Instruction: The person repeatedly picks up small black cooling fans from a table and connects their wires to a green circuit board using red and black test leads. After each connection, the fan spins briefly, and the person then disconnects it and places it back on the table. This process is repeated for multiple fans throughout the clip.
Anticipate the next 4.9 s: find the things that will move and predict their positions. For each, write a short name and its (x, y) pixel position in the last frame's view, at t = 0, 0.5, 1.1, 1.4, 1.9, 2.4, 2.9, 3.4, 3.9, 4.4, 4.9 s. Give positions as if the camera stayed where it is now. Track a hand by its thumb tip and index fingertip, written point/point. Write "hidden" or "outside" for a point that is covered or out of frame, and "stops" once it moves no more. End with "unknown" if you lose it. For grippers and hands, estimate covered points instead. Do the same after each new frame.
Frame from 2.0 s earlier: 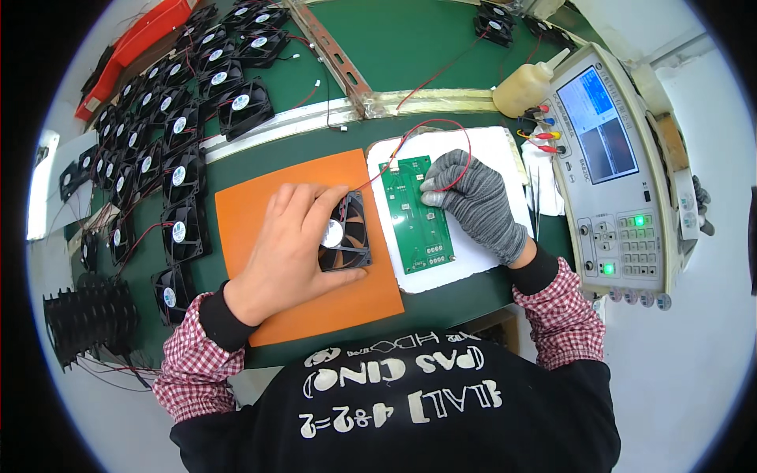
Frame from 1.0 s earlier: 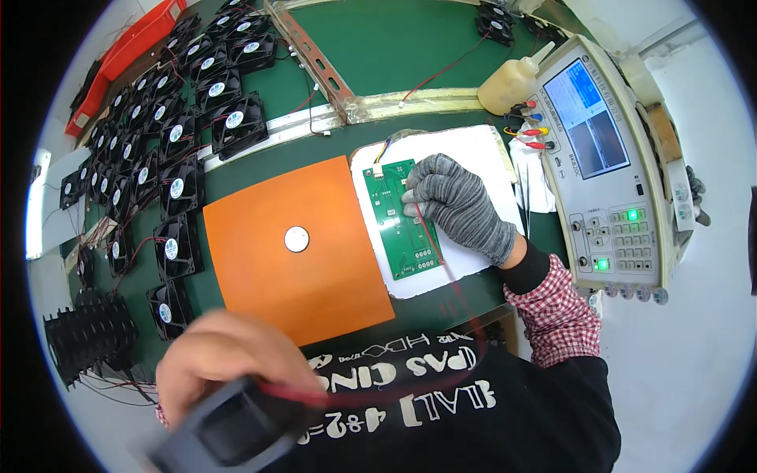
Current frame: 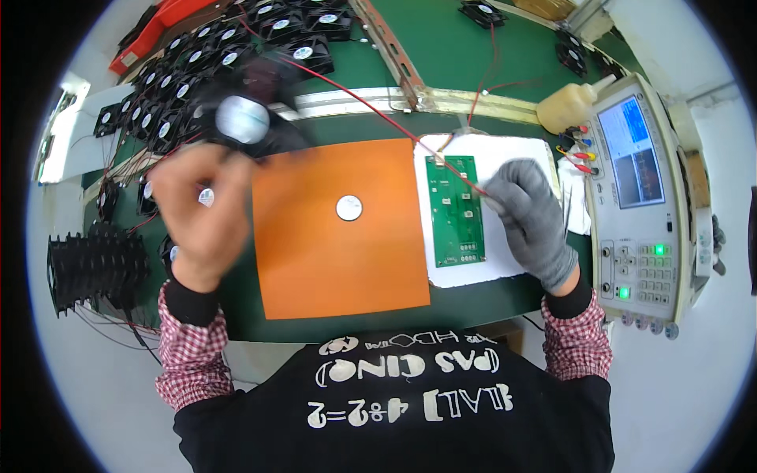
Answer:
black cooling fan: (248, 116) (373, 210) (370, 211) (367, 212) (258, 344) (504, 55) (506, 16) stops
black cooling fan: (304, 57) (304, 57) (304, 57) (304, 57) (304, 57) (388, 135) (465, 222) (327, 184) (364, 202) (244, 321) (482, 142)
left hand: (243, 183)/(242, 167) (354, 262)/(362, 209) (370, 247)/(381, 166) (371, 241)/(379, 166) (125, 274)/(330, 383) (424, 61)/(420, 2) (416, 236)/(489, 190) (310, 188)/(342, 159) (360, 245)/(362, 161) (258, 383)/(342, 346) (451, 175)/(465, 19)
right hand: (490, 209)/(479, 188) (467, 200)/(463, 183) (468, 207)/(457, 190) (460, 215)/(449, 198) (460, 205)/(460, 194) (476, 193)/(475, 185) (488, 204)/(505, 153) (477, 196)/(473, 186) (461, 205)/(463, 195) (456, 207)/(465, 197) (463, 203)/(468, 193)

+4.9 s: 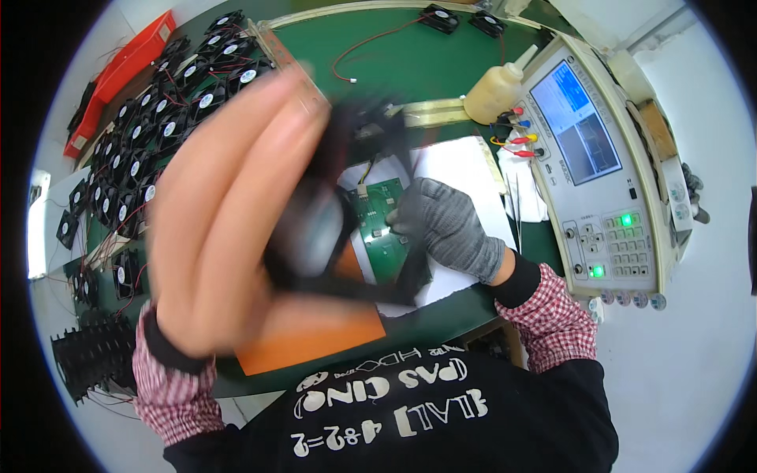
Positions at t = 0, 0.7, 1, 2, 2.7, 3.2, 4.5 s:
black cooling fan: (337, 213) (380, 15) (380, 15) (380, 15) hidden hidden hidden
black cooling fan: (250, 78) (398, 357) (190, 234) (291, 300) (292, 281) (196, 451) (298, 48)
black cooling fan: (187, 219) (187, 219) (187, 219) (187, 219) (187, 219) (187, 219) (272, 235)
left hand: (334, 241)/(265, 87) (374, 383)/(413, 372) (186, 252)/(196, 212) (315, 315)/(283, 261) (319, 314)/(294, 235) (156, 455)/(235, 426) (277, 274)/(266, 277)
right hand: (397, 228)/(398, 217) (397, 302)/(360, 271) (416, 221)/(410, 214) (396, 226)/(394, 218) (395, 229)/(391, 219) (398, 229)/(389, 223) (389, 263)/(376, 210)

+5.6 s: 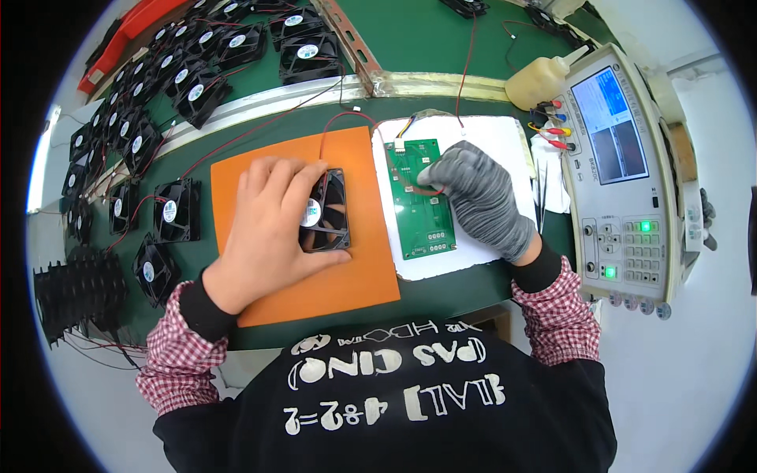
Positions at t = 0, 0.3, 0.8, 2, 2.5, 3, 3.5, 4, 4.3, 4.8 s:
black cooling fan: (315, 212) (348, 311) (372, 336) (519, 9) stops
black cooling fan: (310, 57) (310, 57) (310, 57) (322, 205) (342, 245) (209, 399) (505, 4) stops
black cooling fan: (297, 25) (297, 25) (297, 25) (297, 25) (297, 25) (297, 25) (350, 106) (448, 273) (197, 117) (323, 208)
left hand: (322, 259)/(331, 167) (327, 326)/(290, 232) (246, 336)/(236, 254) (321, 236)/(321, 216) (336, 280)/(332, 201) (200, 412)/(263, 408) (363, 25)/outside (402, 298)/(449, 278) (185, 157)/(223, 110) (311, 233)/(317, 152)
right hand: (442, 187)/(429, 173) (433, 188)/(426, 178) (431, 189)/(426, 182) (436, 186)/(432, 169) (430, 191)/(424, 176) (428, 192)/(429, 183) (446, 178)/(446, 169) (435, 234)/(422, 180) (468, 183)/(456, 169) (429, 193)/(436, 178)

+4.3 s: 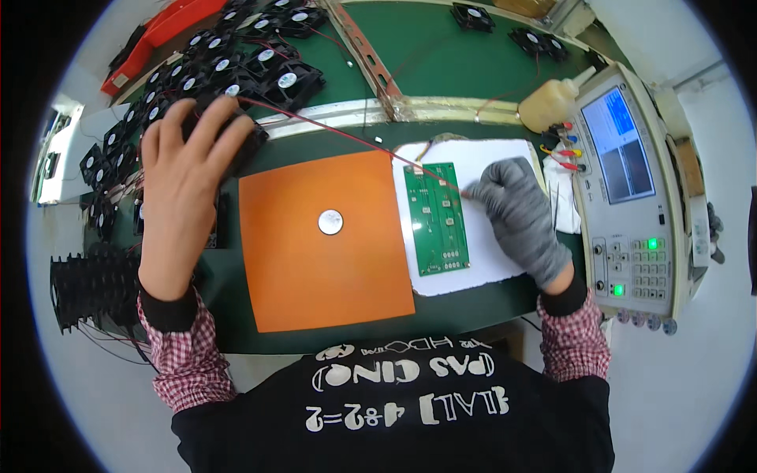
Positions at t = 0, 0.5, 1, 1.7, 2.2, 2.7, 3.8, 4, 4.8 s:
black cooling fan: (227, 136) (344, 226) (347, 228) (250, 371) (455, 149) (445, 13) hidden hidden hidden
black cooling fan: (291, 85) (291, 85) (291, 85) (291, 85) (373, 198) (454, 312) (351, 236) (322, 388) (534, 48)
black cooling fan: (234, 91) (234, 91) (234, 91) (234, 91) (234, 91) (234, 91) (234, 91) (234, 91) (252, 88)
left hand: (216, 172)/(252, 132) (332, 248)/(339, 175) (352, 266)/(355, 181) (200, 352)/(312, 368) (395, 179)/(391, 110) (378, 320)/(376, 316) (356, 268)/(357, 186) (330, 384)/(338, 321) (260, 96)/(257, 81)
right hand: (481, 205)/(469, 192) (444, 214)/(451, 200) (437, 217)/(443, 199) (433, 218)/(449, 210) (442, 216)/(455, 204) (437, 263)/(435, 206) (446, 212)/(443, 206) (443, 212)/(440, 204) (461, 191)/(462, 174)

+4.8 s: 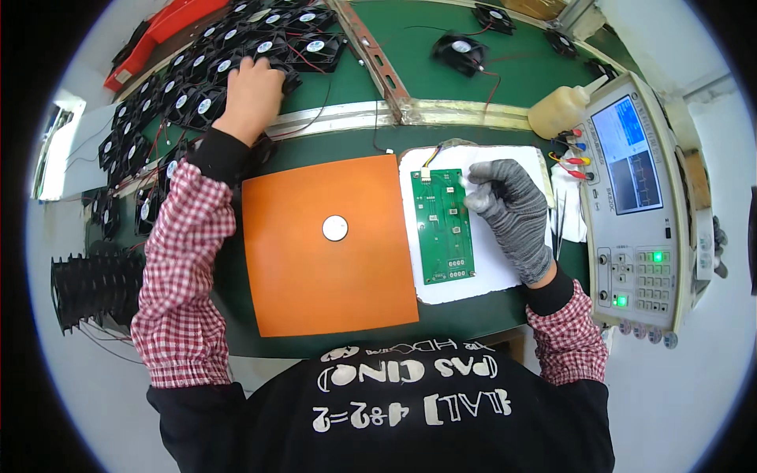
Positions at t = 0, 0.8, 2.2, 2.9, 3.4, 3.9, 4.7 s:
black cooling fan: (272, 80) (322, 192) (331, 357) (509, 22) (509, 22) hidden hidden
black cooling fan: (317, 51) (317, 51) (317, 51) (354, 63) (194, 122) (374, 233) (361, 385)
left hand: (280, 89)/(277, 74) (281, 228)/(288, 222) (347, 341)/(309, 286) (343, 93)/(337, 85) (189, 190)/(195, 173) (374, 278)/(381, 196) (336, 357)/(319, 327)
right hand: (474, 195)/(476, 178) (477, 207)/(475, 195) (452, 216)/(456, 206) (478, 207)/(485, 179) (480, 209)/(479, 193) (458, 217)/(460, 204) (455, 218)/(463, 209)

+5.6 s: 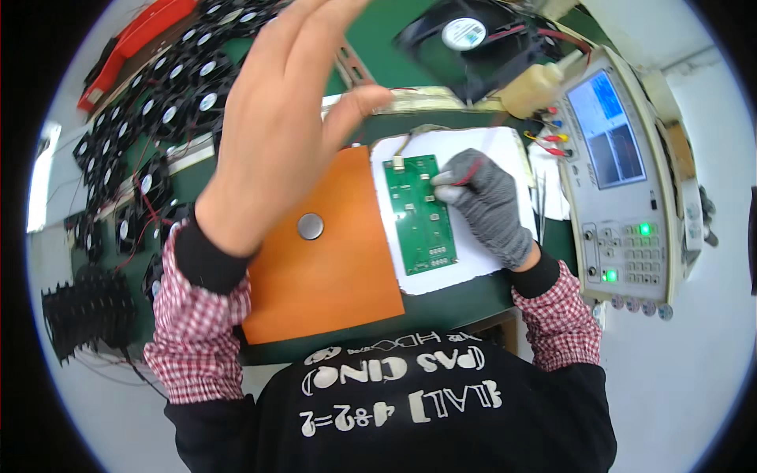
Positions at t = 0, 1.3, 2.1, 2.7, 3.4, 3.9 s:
black cooling fan: (470, 43) (522, 25) stops
black cooling fan: hidden (334, 229) (306, 409) (445, 125) outside outside
black cooling fan: (271, 60) (271, 60) (271, 60) (271, 60) (397, 304) (381, 295)
left hand: (363, 102)/(353, 20) (336, 276)/(343, 186) (273, 413)/(300, 340) (411, 174)/(401, 62) (331, 303)/(330, 293) (311, 306)/(309, 303)
right hand: (438, 192)/(442, 180) (436, 192)/(430, 178) (435, 201)/(430, 195) (441, 198)/(439, 191) (435, 242)/(416, 212) (442, 240)/(403, 211)

